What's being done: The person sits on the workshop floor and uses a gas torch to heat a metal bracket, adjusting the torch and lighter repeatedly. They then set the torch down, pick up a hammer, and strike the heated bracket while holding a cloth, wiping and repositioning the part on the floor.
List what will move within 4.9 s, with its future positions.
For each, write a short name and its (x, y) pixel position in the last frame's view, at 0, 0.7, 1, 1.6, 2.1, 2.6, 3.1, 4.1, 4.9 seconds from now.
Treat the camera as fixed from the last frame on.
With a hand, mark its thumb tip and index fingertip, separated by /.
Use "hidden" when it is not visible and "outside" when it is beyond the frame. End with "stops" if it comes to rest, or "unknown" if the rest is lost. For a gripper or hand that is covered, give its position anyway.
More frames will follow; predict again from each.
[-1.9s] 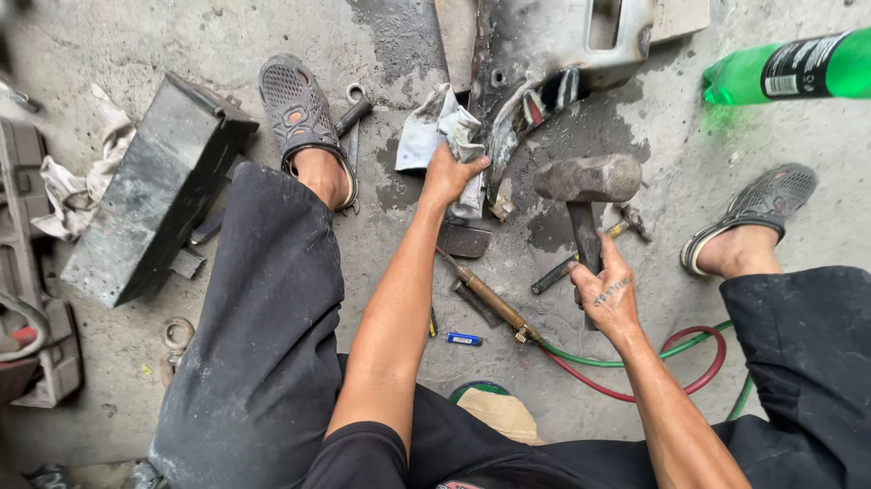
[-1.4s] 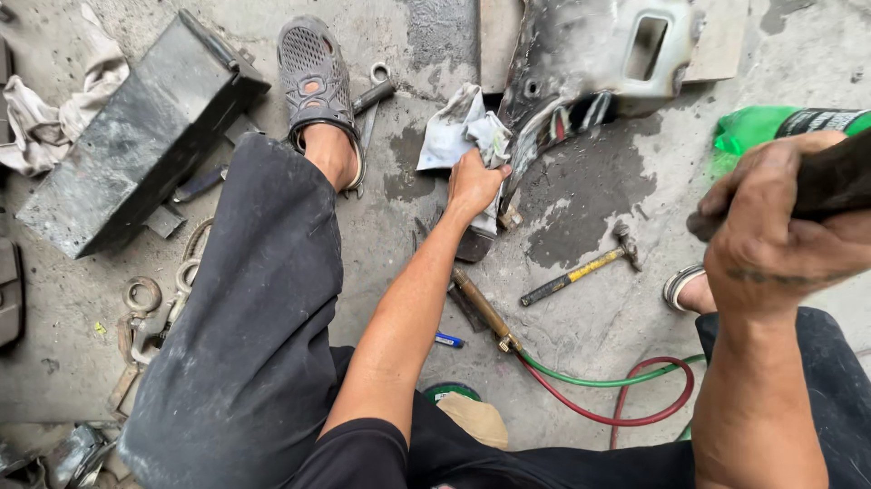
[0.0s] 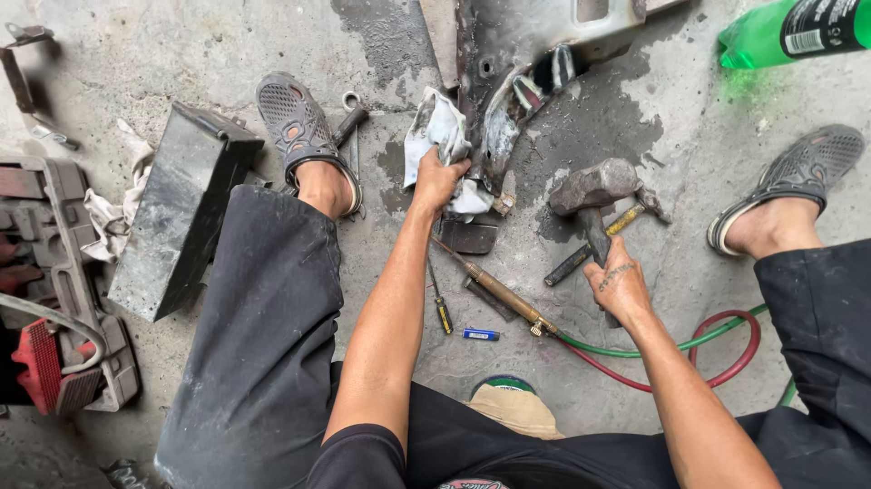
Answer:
short-handled sledgehammer: (595, 211) (601, 148) (749, 10) (571, 155) (599, 211) (597, 204) (598, 204) (597, 202) (606, 214)
stained white cloth: (440, 139) (448, 141) (449, 140) (449, 138) (437, 152) (452, 137) (435, 181) (453, 125) (451, 170)
curved metal bracket: (524, 61) (537, 34) (538, 26) (527, 26) (510, 45) (522, 20) (492, 18) outside (491, 64)
left hand: (474, 152)/(462, 137) (479, 155)/(453, 143) (473, 163)/(451, 147) (476, 164)/(447, 139) (461, 148)/(450, 143) (450, 113)/(455, 110) (436, 149)/(453, 141) (438, 95)/(456, 85) (462, 159)/(461, 169)
right hand: (588, 262)/(605, 246) (588, 222)/(602, 191) (690, 144)/(719, 103) (576, 216)/(590, 193) (591, 256)/(599, 245) (584, 242)/(591, 236) (581, 240)/(587, 239) (577, 235)/(584, 235) (588, 243)/(590, 244)

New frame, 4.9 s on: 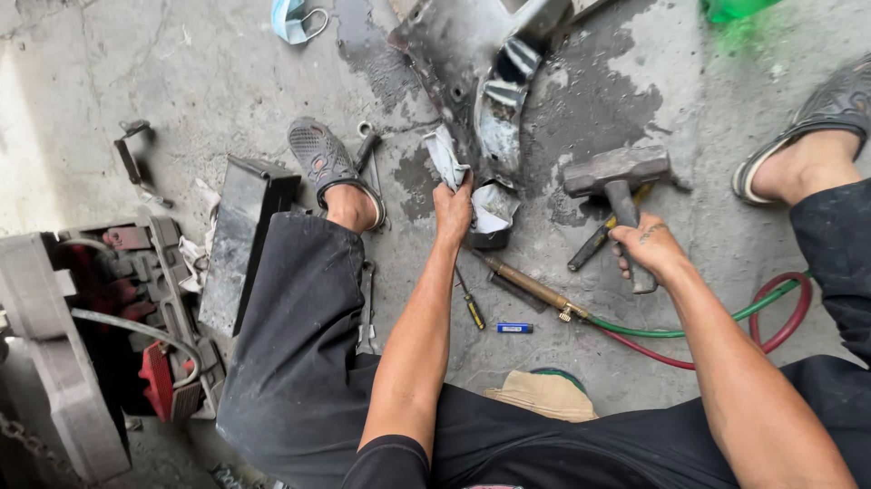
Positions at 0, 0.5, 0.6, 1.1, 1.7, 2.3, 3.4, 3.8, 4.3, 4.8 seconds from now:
stained white cloth: (463, 177) (422, 179) (438, 181) (452, 177) (430, 180) (438, 166) (470, 214) (475, 232) (475, 218) (454, 206)
curved metal bracket: (483, 75) (482, 90) (482, 90) (479, 90) (483, 89) (480, 92) (517, 58) (479, 79) (453, 59) (424, 52)
left hand: (470, 164)/(473, 174) (398, 180)/(397, 174) (432, 177)/(430, 169) (473, 179)/(472, 171) (406, 189)/(401, 179) (462, 189)/(457, 176) (475, 190)/(487, 178) (476, 202)/(497, 192) (463, 192)/(488, 180) (439, 182)/(467, 170)

